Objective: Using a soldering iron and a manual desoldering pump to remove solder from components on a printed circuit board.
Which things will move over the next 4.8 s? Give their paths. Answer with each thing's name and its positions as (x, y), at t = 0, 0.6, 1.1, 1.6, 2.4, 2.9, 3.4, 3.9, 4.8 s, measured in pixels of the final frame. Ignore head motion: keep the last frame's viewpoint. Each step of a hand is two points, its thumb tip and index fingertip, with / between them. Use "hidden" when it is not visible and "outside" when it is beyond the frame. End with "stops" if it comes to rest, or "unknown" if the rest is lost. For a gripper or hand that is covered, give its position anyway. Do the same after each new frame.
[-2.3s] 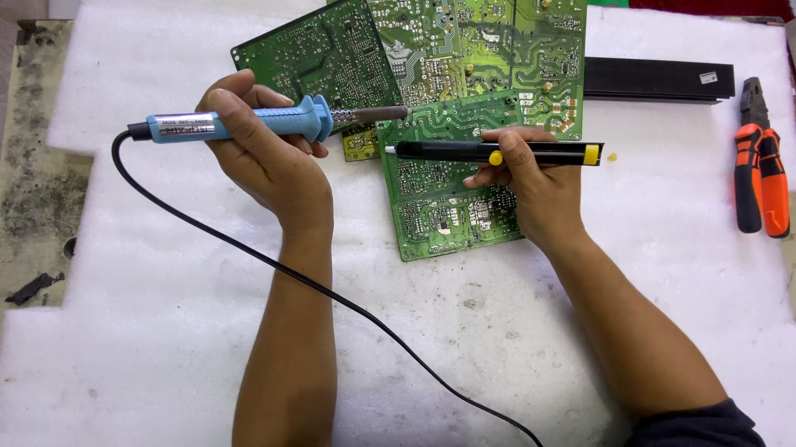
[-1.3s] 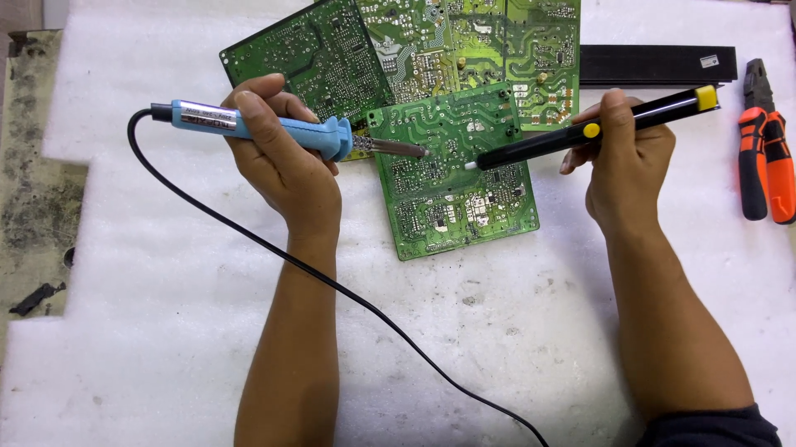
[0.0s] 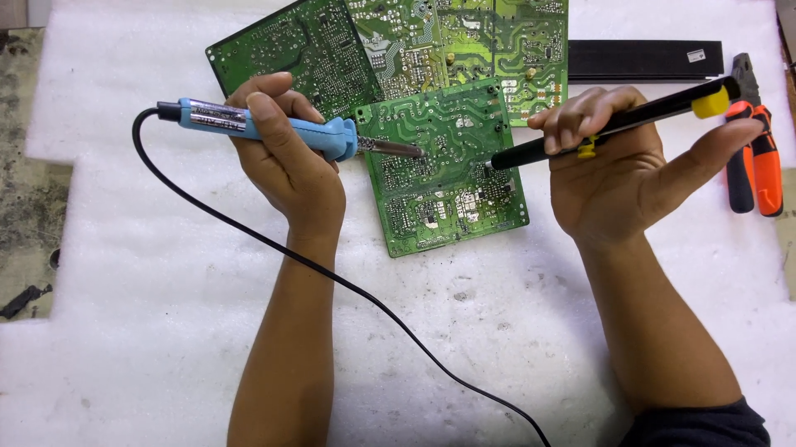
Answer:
blue soldering iron: (302, 133) (306, 134) (300, 132) (300, 133) (300, 132) (299, 133) (284, 130) (295, 124) (322, 113)
black and yellow desoldering pump: (603, 128) (587, 118) (556, 137) (584, 124) (570, 153) (603, 106) (617, 115) (567, 113) (559, 119)
bright green square circuit board: (443, 168) (443, 168) (443, 168) (443, 168) (443, 168) (443, 168) (443, 168) (440, 171) (458, 161)
left hand: (259, 105)/(290, 87) (266, 106)/(296, 89) (262, 105)/(293, 88) (260, 105)/(290, 87) (259, 105)/(290, 87) (255, 106)/(288, 88) (231, 104)/(266, 84) (221, 119)/(272, 101) (251, 121)/(298, 97)
right hand: (745, 155)/(589, 138) (639, 93)/(558, 119) (571, 135)/(516, 116) (698, 112)/(542, 131) (643, 147)/(534, 161) (646, 88)/(583, 96) (600, 106)/(594, 99) (585, 91)/(562, 97) (573, 104)/(555, 105)

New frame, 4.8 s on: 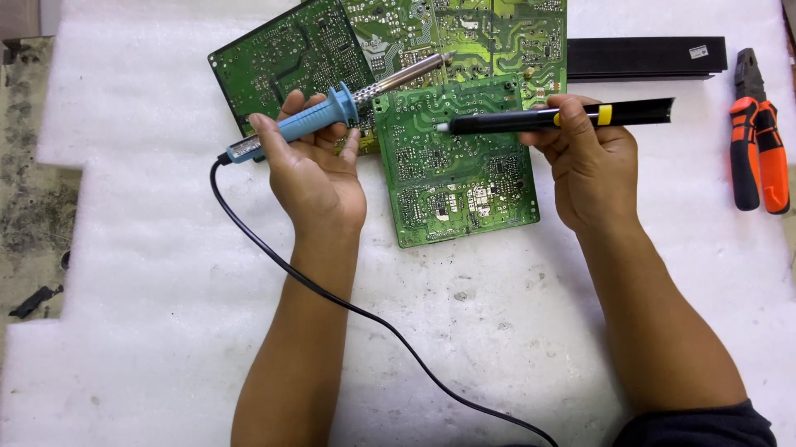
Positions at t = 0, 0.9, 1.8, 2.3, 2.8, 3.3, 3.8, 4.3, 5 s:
blue soldering iron: (321, 115) (294, 124) (310, 126) (311, 127) (313, 128) (313, 128) (318, 124) (291, 118) (297, 116)
black and yellow desoldering pump: (557, 118) (580, 117) (569, 130) (563, 135) (568, 130) (591, 118) (563, 157) (577, 114) (620, 117)
left hand: (251, 124)/(297, 100) (222, 95)/(280, 94) (240, 91)/(298, 90) (244, 91)/(302, 89) (245, 91)/(303, 90) (246, 93)/(303, 91) (246, 94)/(303, 87) (210, 99)/(267, 82) (218, 94)/(278, 79)
right hand: (570, 102)/(552, 103) (582, 96)/(562, 106) (563, 113)/(562, 104) (557, 123)/(553, 111) (563, 115)/(561, 105) (592, 104)/(589, 99) (543, 164)/(514, 148) (587, 96)/(556, 96) (597, 117)/(635, 82)

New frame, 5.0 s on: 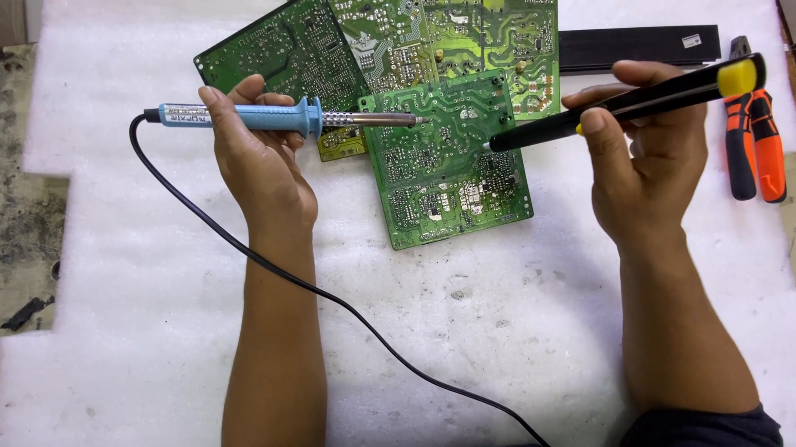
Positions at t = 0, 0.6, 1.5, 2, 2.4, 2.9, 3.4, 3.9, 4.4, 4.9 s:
blue soldering iron: (285, 118) (299, 121) (310, 123) (301, 122) (292, 121) (287, 126) (321, 120) stops
black and yellow desoldering pump: (612, 110) (607, 114) (585, 140) (590, 126) (589, 97) (570, 93) (555, 105) (585, 94) (591, 98) (602, 90)
left hand: (202, 98)/(264, 80) (221, 98)/(280, 83) (235, 102)/(291, 85) (225, 101)/(281, 84) (213, 103)/(268, 84) (206, 115)/(262, 96) (249, 126)/(298, 101) stops
right hand: (588, 111)/(626, 74) (776, 113)/(591, 134) (611, 125)/(560, 140) (567, 138)/(557, 110) (588, 81)/(570, 86) (580, 73)/(558, 81) (563, 88)/(543, 94) (597, 72)/(566, 84) (604, 77)/(576, 87) (616, 67)/(587, 81)

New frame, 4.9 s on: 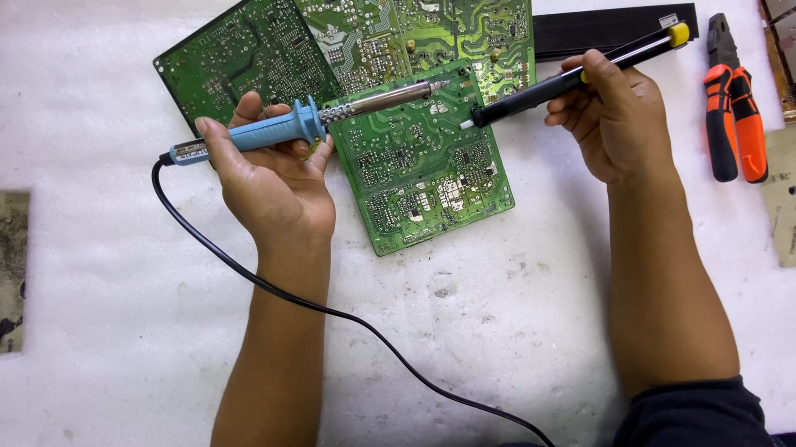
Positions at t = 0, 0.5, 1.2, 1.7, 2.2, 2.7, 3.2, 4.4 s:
black and yellow desoldering pump: (578, 77) (569, 84) (536, 87) (519, 87) (518, 93) (560, 72) (540, 75) (535, 79)
right hand: (591, 53)/(563, 68) (576, 60)/(551, 77) (545, 68)/(524, 75) (529, 77)/(511, 74) (530, 75)/(509, 81) (580, 52)/(557, 59) (556, 59)/(534, 65) (550, 64)/(528, 66)

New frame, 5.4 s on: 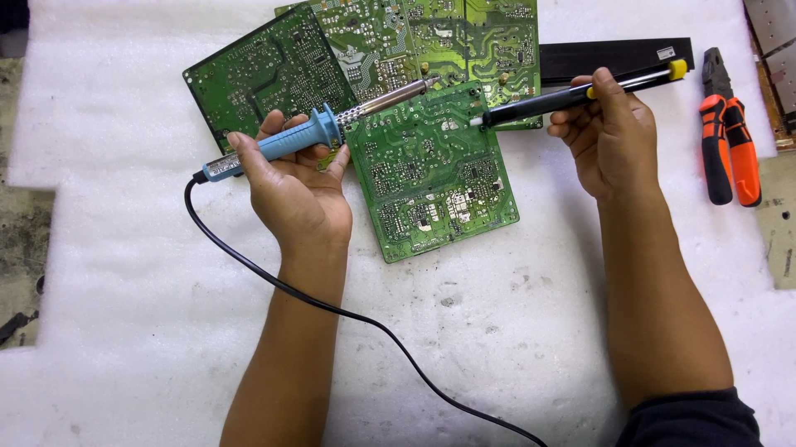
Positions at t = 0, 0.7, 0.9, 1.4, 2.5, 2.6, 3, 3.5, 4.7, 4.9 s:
blue soldering iron: (307, 133) (268, 124) (238, 121) (164, 131) (280, 136) (281, 134) (288, 136) (305, 135) (315, 137) (314, 138)
black and yellow desoldering pump: (582, 94) (485, 115) (479, 112) (441, 104) (545, 143) (545, 139) (535, 145) (562, 131) (567, 125) (572, 125)
left hand: (232, 145)/(281, 119) (189, 142)/(236, 108) (150, 135)/(205, 99) (58, 128)/(131, 103) (215, 97)/(277, 98) (222, 98)/(277, 94) (266, 97)/(287, 93) (286, 103)/(305, 94) (296, 109)/(313, 95) (296, 109)/(313, 95)
right hand: (602, 71)/(575, 83) (494, 110)/(486, 101) (487, 108)/(478, 99) (444, 98)/(435, 92) (555, 127)/(540, 131) (558, 124)/(540, 126) (542, 137)/(530, 132) (569, 117)/(557, 119) (574, 108)/(565, 116) (578, 108)/(565, 118)

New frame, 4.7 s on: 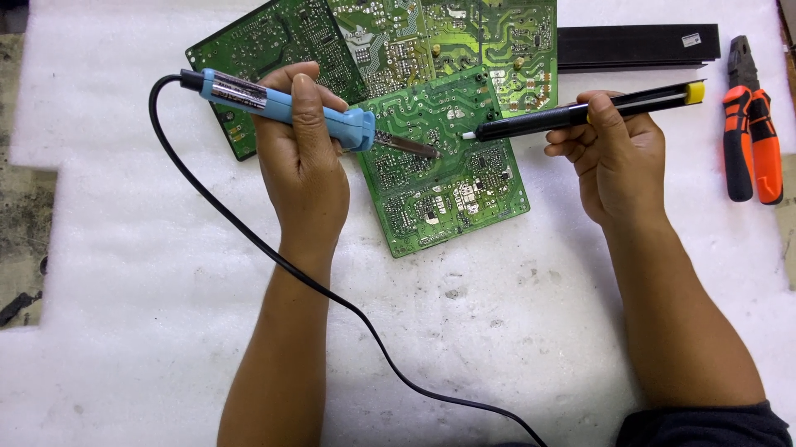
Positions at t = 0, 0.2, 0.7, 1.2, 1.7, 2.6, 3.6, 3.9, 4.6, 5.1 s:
blue soldering iron: (321, 119) (321, 120) (325, 118) (320, 118) (323, 119) (300, 114) (300, 114) (300, 114) (291, 115) (309, 116)
black and yellow desoldering pump: (585, 113) (589, 112) (569, 119) (568, 119) (576, 114) (562, 118) (559, 113) (554, 115) (552, 116) (552, 132)
left hand: (302, 89)/(320, 74) (302, 89)/(320, 74) (306, 89)/(321, 75) (299, 87)/(316, 74) (302, 89)/(318, 77) (274, 83)/(293, 71) (274, 81)/(292, 71) (274, 83)/(292, 72) (257, 86)/(277, 77) (261, 104)/(284, 87)
right hand: (593, 95)/(582, 103) (598, 94)/(583, 105) (578, 103)/(564, 110) (577, 103)/(561, 110) (585, 99)/(572, 104) (570, 102)/(558, 109) (569, 97)/(556, 104) (568, 102)/(552, 104) (563, 106)/(545, 103) (563, 122)/(554, 118)

